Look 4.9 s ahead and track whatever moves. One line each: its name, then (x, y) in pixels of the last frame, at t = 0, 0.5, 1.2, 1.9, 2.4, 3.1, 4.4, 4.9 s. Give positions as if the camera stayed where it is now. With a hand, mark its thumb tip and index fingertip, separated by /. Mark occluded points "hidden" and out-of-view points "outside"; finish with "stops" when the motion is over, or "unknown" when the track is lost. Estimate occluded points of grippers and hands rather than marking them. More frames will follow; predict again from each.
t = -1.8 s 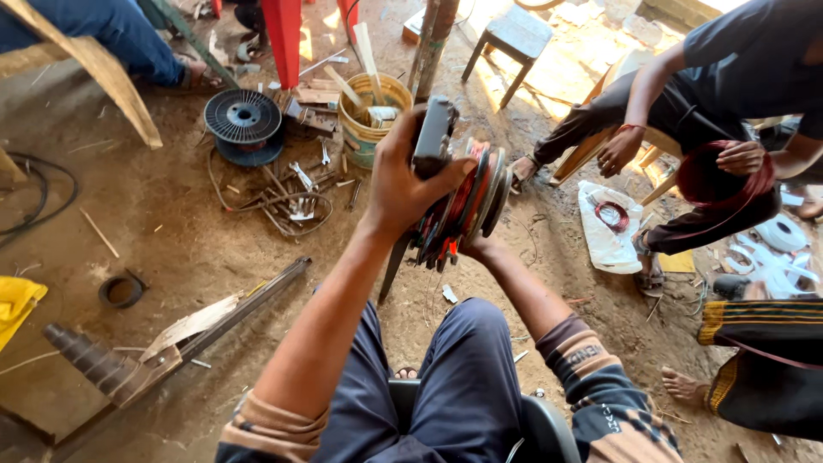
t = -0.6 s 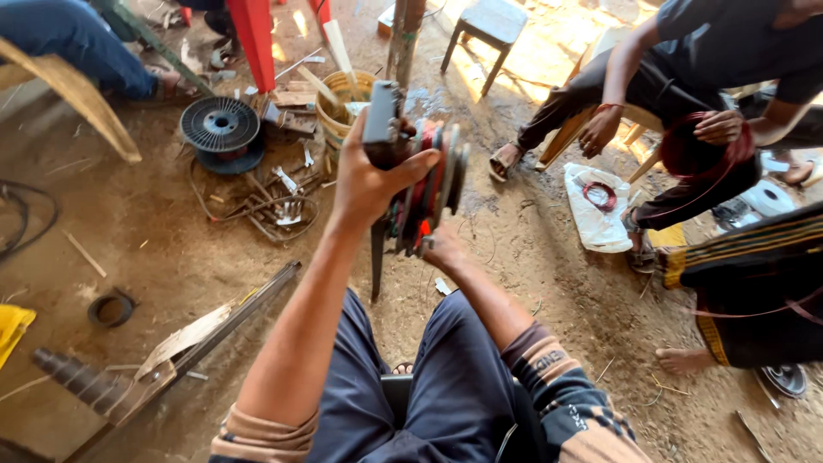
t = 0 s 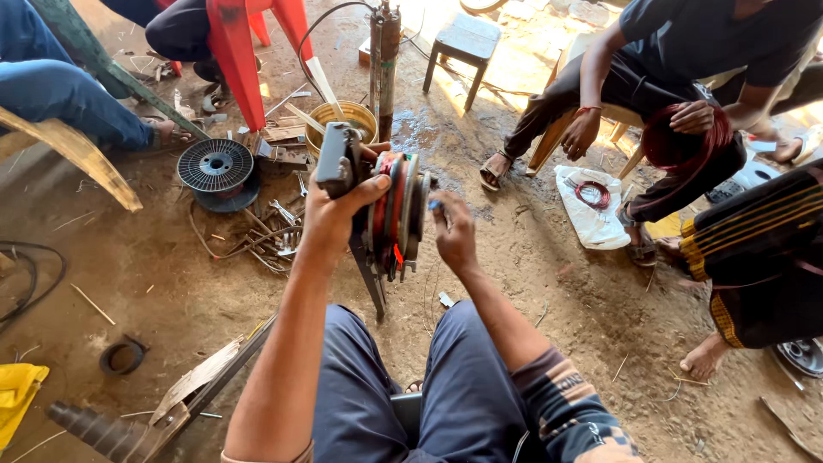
metal coil winder with red wire: (383, 206) (367, 206) (358, 220) (282, 218) (307, 217) (394, 237) (391, 238) (380, 239)
small blue wire guide: (437, 208) (546, 288) hidden hidden (808, 389) (512, 303) (435, 211) (424, 251)
left hand: (384, 186)/(376, 160) (363, 190)/(359, 166) (348, 209)/(341, 173) (253, 199)/(258, 159) (278, 194)/(278, 164) (395, 222)/(388, 185) (388, 221)/(383, 185) (377, 223)/(375, 190)
right hand: (434, 210)/(428, 203) (532, 270)/(528, 272) (641, 283)/(644, 291) outside (763, 363)/(762, 380) (492, 303)/(492, 297) (437, 220)/(433, 208) (433, 226)/(420, 215)

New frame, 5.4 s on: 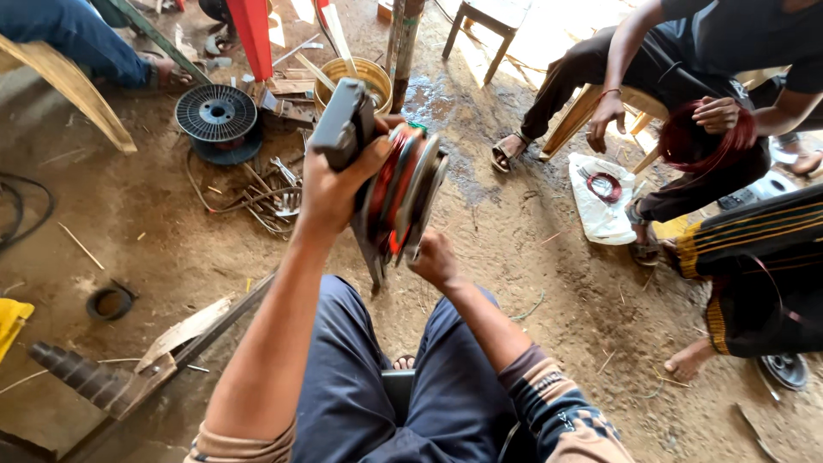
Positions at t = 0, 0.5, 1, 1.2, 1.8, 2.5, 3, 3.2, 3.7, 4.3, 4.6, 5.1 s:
metal coil winder with red wire: (392, 186) (415, 164) (412, 187) (416, 194) (421, 167) (432, 180) (424, 196) (416, 199) (418, 202) (415, 205) (419, 206) (426, 201)
small blue wire guide: (423, 276) (400, 341) (404, 325) (405, 318) (408, 304) (465, 100) (556, 138) (587, 151) (513, 196) (614, 195) (672, 185) (634, 195)
thin copper wire strand: hidden (401, 291) (400, 282) (400, 278) (399, 270) hidden hidden hidden hidden hidden hidden hidden
left hand: (387, 145)/(387, 126) (415, 120)/(395, 118) (419, 152)/(402, 135) (428, 167)/(403, 128) (439, 130)/(407, 120) (447, 159)/(422, 135) (435, 175)/(419, 149) (427, 178)/(411, 153) (424, 180)/(407, 157) (422, 182)/(406, 155) (426, 186)/(412, 158) (433, 178)/(418, 154)
right hand: (405, 246)/(403, 243) (418, 335)/(413, 341) (423, 163)/(417, 147) (409, 204)/(401, 177) (414, 303)/(414, 302) (470, 103)/(470, 98) (457, 172)/(454, 161) (576, 155)/(567, 143) (502, 184)/(513, 184) (629, 171)/(627, 173) (660, 165)/(651, 182) (606, 189)/(619, 188)

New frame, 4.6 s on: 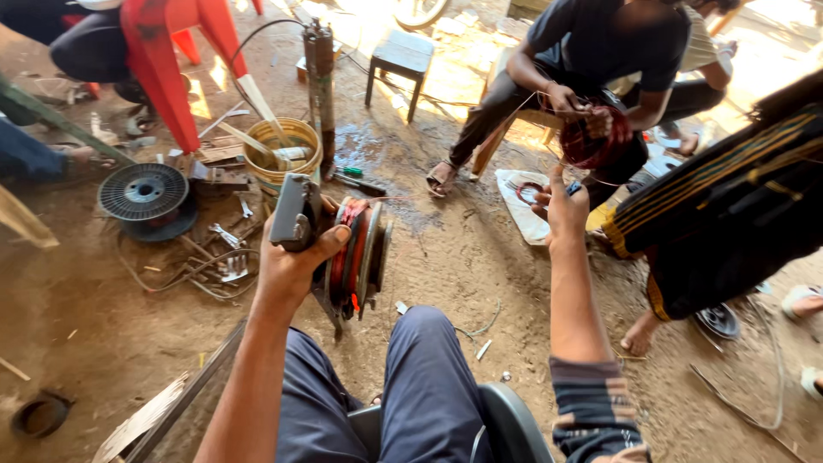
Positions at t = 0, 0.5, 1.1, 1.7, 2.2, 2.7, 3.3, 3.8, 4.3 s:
metal coil winder with red wire: (342, 252) (348, 246) (349, 248) (345, 249) (344, 251) (342, 230) (321, 203) (309, 200) (320, 196)
small blue wire guide: (572, 189) (527, 206) (407, 204) (407, 197) hidden hidden (354, 374) (362, 390) (398, 405)
left hand: (344, 233)/(329, 211) (349, 225)/(334, 206) (348, 226)/(333, 209) (345, 228)/(328, 210) (343, 228)/(329, 209) (339, 205)/(328, 192) (319, 164)/(300, 166) (316, 162)/(286, 162) (314, 158)/(292, 162)
right hand: (558, 175)/(556, 190) (503, 205)/(516, 202) (411, 196)/(392, 196) (408, 203)/(400, 184) (366, 226)/(363, 221) (361, 264)/(351, 265) (356, 375)/(360, 379) (361, 386)/(362, 384) (396, 404)/(404, 409)

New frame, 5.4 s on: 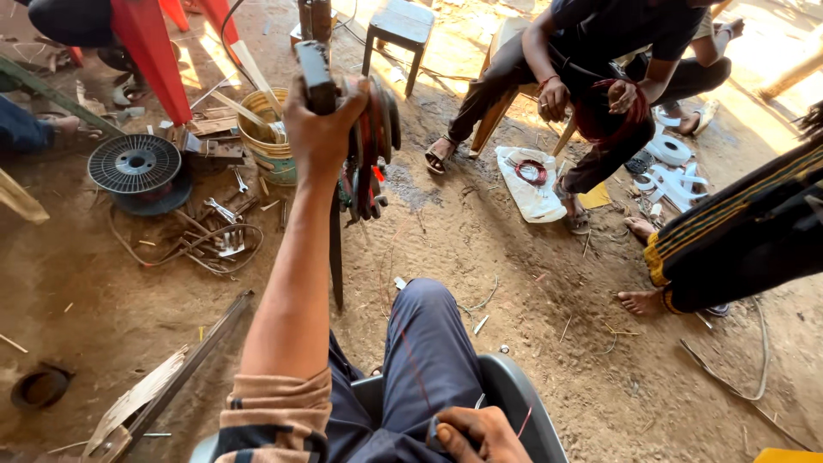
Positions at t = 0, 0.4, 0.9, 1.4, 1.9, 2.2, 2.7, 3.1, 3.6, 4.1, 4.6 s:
metal coil winder with red wire: (360, 135) (339, 118) (341, 151) (362, 202) (350, 204) (344, 183) (358, 189) (352, 195) (337, 185) (362, 205) (360, 199)
small blue wire guide: (436, 432) (471, 461) outside (412, 359) (381, 294) (368, 266) (366, 271) (365, 275) (362, 280) hidden hidden
thin copper wire strand: (411, 360) (416, 340) (407, 357) (368, 104) hidden hidden hidden hidden hidden (371, 132) hidden
left hand: (364, 90)/(333, 92) (340, 73)/(314, 81) (342, 106)/(313, 115) (361, 177)/(336, 167) (350, 177)/(335, 162) (344, 149)/(326, 147) (352, 150)/(339, 146) (351, 170)/(336, 153) (343, 151)/(321, 144) (359, 170)/(345, 158) (366, 176)/(345, 158)
right hand: (440, 432)/(439, 437) outside outside (405, 21)/(389, 18) (353, 237)/(342, 207) (363, 264)/(361, 268) (404, 192)/(396, 192) (352, 204)/(335, 177) (364, 286)/(362, 286) (401, 111)/(383, 110) (374, 249)/(363, 233)

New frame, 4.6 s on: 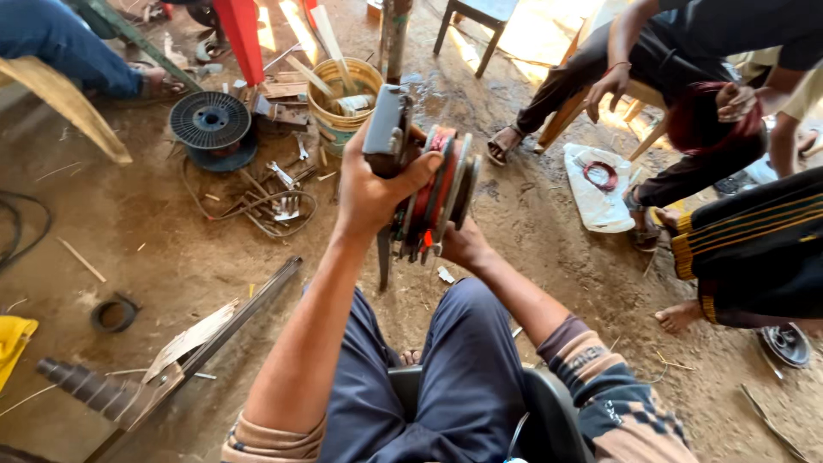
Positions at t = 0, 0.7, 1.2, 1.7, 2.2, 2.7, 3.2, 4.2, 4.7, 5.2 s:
metal coil winder with red wire: (428, 184) (436, 174) (427, 163) (434, 182) (426, 188) (437, 200) (405, 166) (423, 179) (413, 159) (422, 169)
small blue wire guide: hidden hidden (408, 301) hidden hidden hidden hidden hidden (408, 251) (463, 81)
thin copper wire strand: hidden hidden (406, 268) (426, 217) (445, 172) (461, 132) hidden hidden hidden hidden
left hand: (439, 161)/(418, 137) (448, 134)/(429, 122) (433, 120)/(417, 116) (442, 149)/(425, 130) (440, 175)/(415, 138) (450, 197)/(425, 157) (409, 136)/(394, 116) (421, 147)/(410, 130) (406, 118)/(395, 116) (414, 131)/(403, 125)
right hand: (424, 232)/(416, 214) (418, 219)/(420, 203) (409, 298)/(413, 298) (465, 134)/(455, 138) (429, 204)/(421, 195) (447, 101)/(438, 78) (405, 223)/(398, 198) (428, 163)/(419, 156) (413, 252)/(410, 251) (476, 107)/(462, 114)

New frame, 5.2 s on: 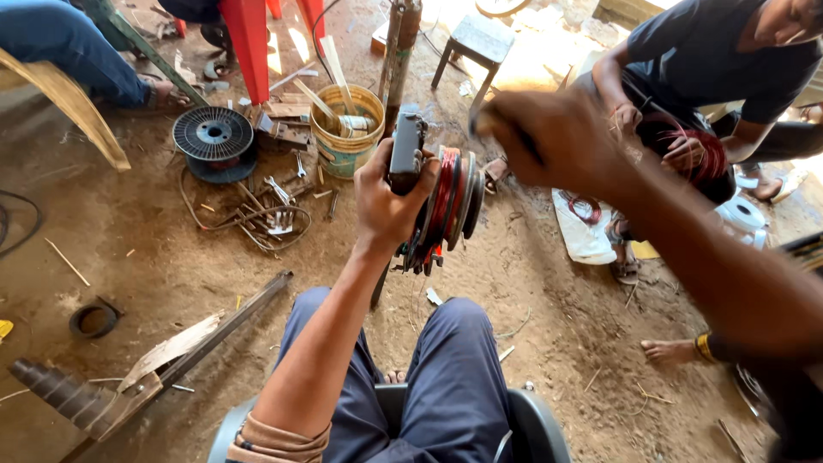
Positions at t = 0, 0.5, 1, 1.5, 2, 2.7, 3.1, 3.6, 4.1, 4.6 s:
metal coil winder with red wire: (438, 199) (432, 201) (423, 186) (419, 205) (415, 210) (432, 204) (426, 204) (431, 192) (438, 205) (438, 200)
small blue wire guide: (481, 125) (439, 220) (415, 273) hidden hidden (454, 158) (432, 236) (409, 313) (460, 151) hidden
left hand: (434, 165)/(423, 159) (427, 166)/(418, 160) (411, 142)/(400, 152) (416, 164)/(403, 164) (409, 175)/(403, 163) (425, 169)/(416, 160) (430, 179)/(415, 163) (433, 164)/(414, 155) (437, 172)/(428, 161) (449, 181)/(427, 157)
right hand: (491, 148)/(478, 152) (432, 213)/(424, 198) (417, 275)/(414, 280) (468, 216)/(468, 222) (409, 253)/(398, 232) (464, 174)/(459, 177) (424, 226)/(419, 211) (412, 311)/(414, 312) (468, 153)/(463, 143) (418, 243)/(414, 235)

